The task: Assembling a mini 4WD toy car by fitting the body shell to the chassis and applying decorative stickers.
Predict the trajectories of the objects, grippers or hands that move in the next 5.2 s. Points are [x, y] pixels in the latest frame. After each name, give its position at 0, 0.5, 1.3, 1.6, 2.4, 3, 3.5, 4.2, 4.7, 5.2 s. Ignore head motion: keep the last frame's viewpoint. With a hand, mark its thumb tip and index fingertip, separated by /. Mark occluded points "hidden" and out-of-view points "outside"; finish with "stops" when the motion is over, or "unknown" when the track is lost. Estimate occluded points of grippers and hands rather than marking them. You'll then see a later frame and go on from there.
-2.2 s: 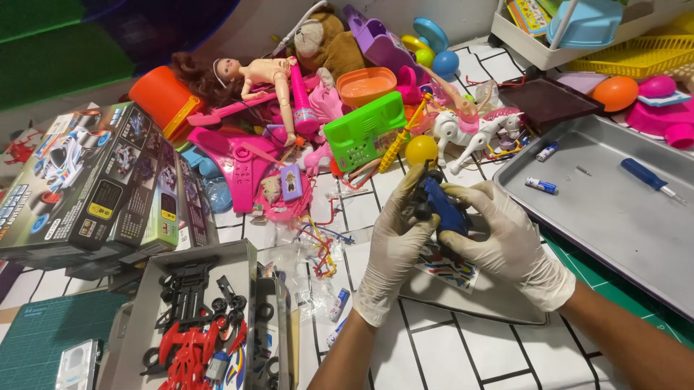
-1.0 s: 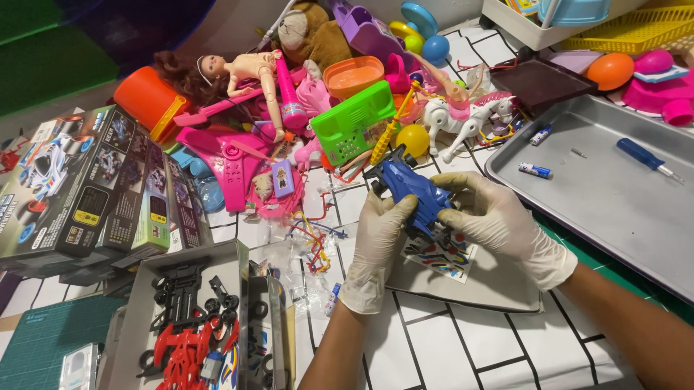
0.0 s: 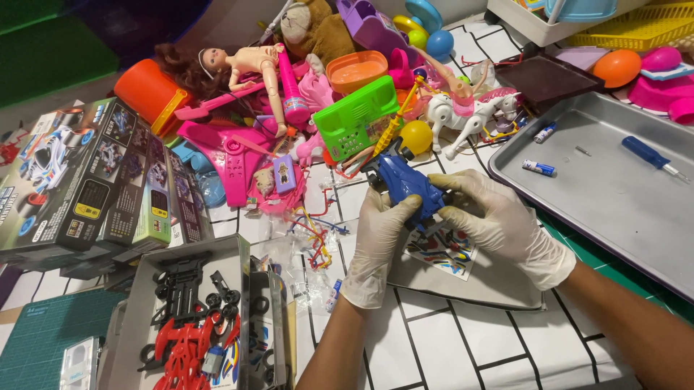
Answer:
blue mini 4WD toy car: [408, 188] [400, 182] [374, 175] [376, 175] [397, 177] [409, 180] [412, 181] stops
left hand: [424, 193]/[400, 171] [420, 187]/[404, 178] [399, 177]/[379, 168] [391, 166]/[380, 166] [420, 166]/[406, 169] [438, 173]/[418, 168] [444, 177]/[424, 166] [448, 179]/[424, 164] [448, 175]/[426, 163] [442, 176]/[419, 163]
right hand: [435, 210]/[434, 179] [442, 197]/[439, 170] [451, 235]/[451, 224] [455, 213]/[453, 201] [447, 203]/[445, 201] [451, 196]/[452, 196] [461, 190]/[457, 199] [463, 190]/[467, 195] [466, 197]/[462, 193] [471, 191]/[485, 189]

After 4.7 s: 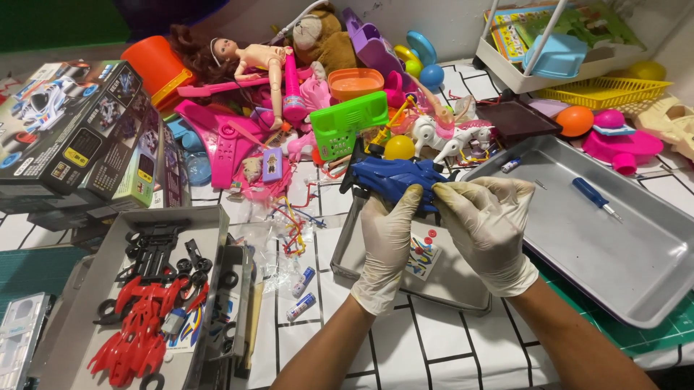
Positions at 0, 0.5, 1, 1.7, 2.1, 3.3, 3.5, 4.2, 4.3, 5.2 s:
blue mini 4WD toy car: [397, 180] [396, 178] [396, 178] [402, 179] [401, 182] [401, 180] [398, 180] [379, 175] stops
small red guide roller: [432, 233] [432, 233] [432, 233] [432, 233] [432, 233] [432, 233] [432, 233] hidden hidden [434, 199]
left hand: [425, 178]/[406, 167] [419, 178]/[401, 167] [426, 183]/[407, 164] [438, 188]/[410, 164] [444, 188]/[415, 164] [429, 178]/[416, 169] [427, 175]/[412, 168] [404, 182]/[388, 170] [405, 185]/[390, 174] [401, 178]/[387, 156]
right hand: [437, 195]/[434, 190] [442, 192]/[454, 191] [436, 195]/[453, 160] [438, 194]/[452, 161] [443, 191]/[448, 166] [438, 195]/[446, 162] [431, 200]/[438, 167] [431, 242]/[425, 228] [434, 242]/[432, 232] [430, 204]/[428, 189]

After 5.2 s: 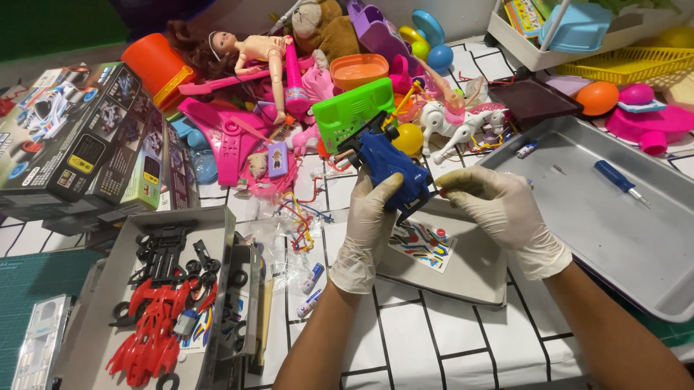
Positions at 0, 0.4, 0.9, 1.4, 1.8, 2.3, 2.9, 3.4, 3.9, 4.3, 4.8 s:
blue mini 4WD toy car: [388, 167] [385, 165] [386, 169] [385, 168] [372, 165] [341, 164] [361, 164] [381, 171] [391, 171] [395, 173] [399, 173]
small red guide roller: [442, 192] [439, 193] [440, 191] [439, 190] [427, 185] [395, 170] [410, 179] [427, 191] [432, 193] stops
left hand: [406, 171]/[392, 149] [402, 167]/[389, 150] [393, 165]/[385, 153] [393, 167]/[384, 151] [383, 162]/[373, 150] [349, 161]/[326, 149] [371, 166]/[353, 150] [400, 173]/[385, 158] [407, 177]/[389, 156] [414, 181]/[395, 159] [415, 185]/[400, 167]
right hand: [438, 196]/[436, 181] [437, 193]/[435, 184] [443, 188]/[440, 180] [441, 186]/[437, 181] [453, 182]/[452, 168] [433, 236]/[430, 224] [433, 222]/[426, 208] [441, 195]/[441, 179] [440, 196]/[441, 180] stops

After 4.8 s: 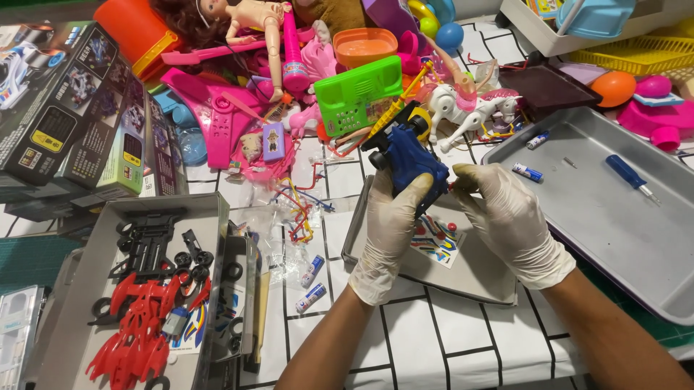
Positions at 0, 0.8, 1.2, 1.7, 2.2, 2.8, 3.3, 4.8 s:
blue mini 4WD toy car: [411, 160] [411, 160] [411, 160] [414, 160] [415, 160] [419, 160] [418, 160] [429, 173]
left hand: [429, 174]/[412, 154] [432, 172]/[411, 148] [432, 171]/[410, 147] [434, 173]/[414, 149] [432, 175]/[413, 153] [438, 175]/[418, 149] [436, 176]/[416, 150] [459, 189]/[440, 159]
right hand: [454, 186]/[453, 174] [450, 185]/[453, 175] [449, 184]/[453, 172] [454, 184]/[455, 171] [454, 185]/[456, 175] [452, 187]/[455, 170] [456, 187]/[453, 168] [466, 187]/[467, 160]

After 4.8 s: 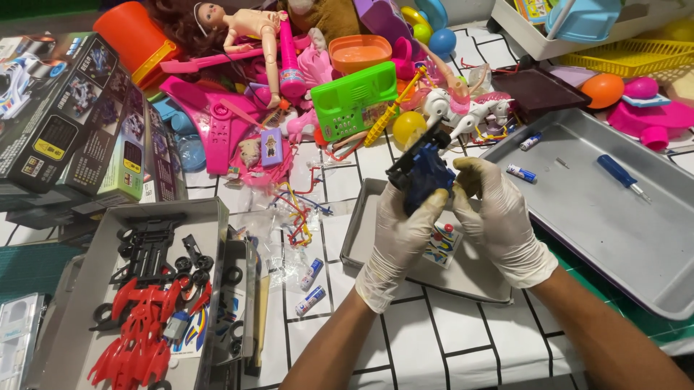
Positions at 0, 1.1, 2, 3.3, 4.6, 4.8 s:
blue mini 4WD toy car: [424, 174] [325, 144] [352, 147] [389, 156] [385, 154] [391, 156]
small red guide roller: hidden [376, 139] [411, 140] [447, 145] [437, 130] [442, 133]
small red guide roller: [449, 227] hidden hidden [433, 200] [431, 187] [435, 189]
left hand: [453, 190]/[434, 161] [343, 143]/[311, 129] [376, 144]/[351, 129] [415, 158]/[389, 139] [407, 158]/[379, 141] [411, 165]/[385, 146]
right hand: [460, 188]/[460, 161] [450, 234]/[444, 212] [448, 235]/[445, 224] [436, 202]/[434, 190] [446, 197]/[443, 189] [451, 190]/[446, 183]

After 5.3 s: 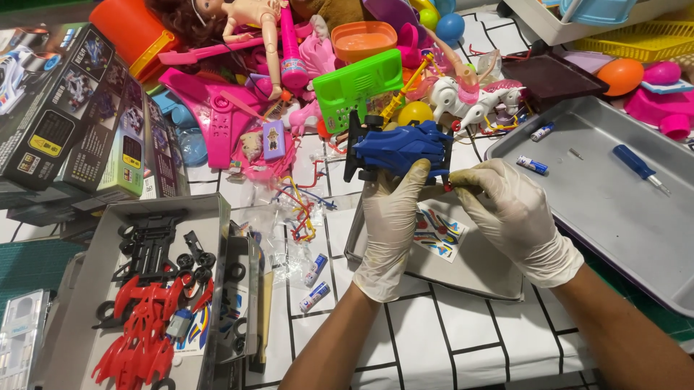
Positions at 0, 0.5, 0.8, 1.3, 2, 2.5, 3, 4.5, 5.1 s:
blue mini 4WD toy car: [401, 149] [403, 150] [409, 151] [410, 152] [411, 152] [411, 151] [416, 154] [410, 158] [417, 162]
left hand: [422, 160]/[391, 138] [433, 160]/[397, 134] [438, 164]/[405, 140] [443, 165]/[417, 144] [443, 164]/[415, 140] [442, 164]/[415, 140] [449, 166]/[422, 141] [445, 167]/[412, 141] [450, 177]/[424, 150]

